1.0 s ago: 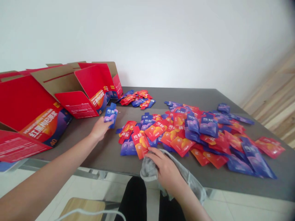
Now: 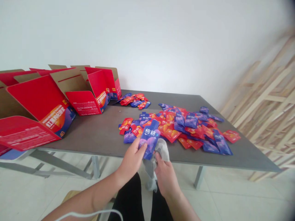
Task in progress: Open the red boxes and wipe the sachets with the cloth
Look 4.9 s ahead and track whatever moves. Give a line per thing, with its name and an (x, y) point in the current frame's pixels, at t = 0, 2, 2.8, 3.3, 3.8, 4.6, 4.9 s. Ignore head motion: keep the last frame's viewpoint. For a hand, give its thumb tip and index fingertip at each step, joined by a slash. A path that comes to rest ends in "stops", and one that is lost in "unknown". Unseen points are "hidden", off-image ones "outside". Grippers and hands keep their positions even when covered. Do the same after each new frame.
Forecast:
grey cloth: hidden (144, 180) (160, 199) (179, 216) (184, 203) (174, 188) (178, 170)
blue sachet: (149, 138) (154, 128) stops
red sachet: hidden (158, 170) (173, 220) outside outside (140, 129) (142, 134)
left hand: (147, 140)/(148, 135) (151, 183)/(154, 172) outside/(161, 220) outside outside/(164, 220) (138, 121)/(135, 118) (143, 129)/(144, 123)

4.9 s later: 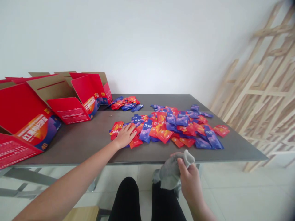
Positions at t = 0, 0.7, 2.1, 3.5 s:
grey cloth: (172, 172) (166, 157) hidden (170, 216)
blue sachet: hidden (130, 107) (142, 174) (155, 203)
left hand: (136, 132)/(137, 127) (133, 111)/(132, 107) (138, 176)/(140, 175) outside/(157, 220)
right hand: (176, 157)/(172, 159) (161, 149)/(161, 145) unknown

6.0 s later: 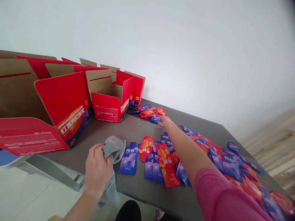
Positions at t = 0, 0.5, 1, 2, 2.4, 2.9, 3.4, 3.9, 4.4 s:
grey cloth: (112, 157) (112, 156) (112, 159) outside outside outside outside outside outside
blue sachet: hidden hidden (136, 124) (157, 214) outside outside (177, 159) hidden hidden
left hand: (109, 153)/(109, 147) (105, 154)/(106, 149) (104, 155)/(104, 149) outside outside outside outside outside/(116, 208) outside/(95, 203)

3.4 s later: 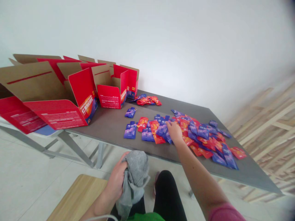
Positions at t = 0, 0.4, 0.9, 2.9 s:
grey cloth: (134, 178) (124, 173) (114, 167) hidden
blue sachet: (130, 112) (130, 112) hidden (139, 129)
left hand: (134, 162)/(136, 156) (122, 162)/(124, 154) (109, 159)/(111, 150) unknown
right hand: (168, 122)/(169, 125) (144, 114)/(145, 116) unknown

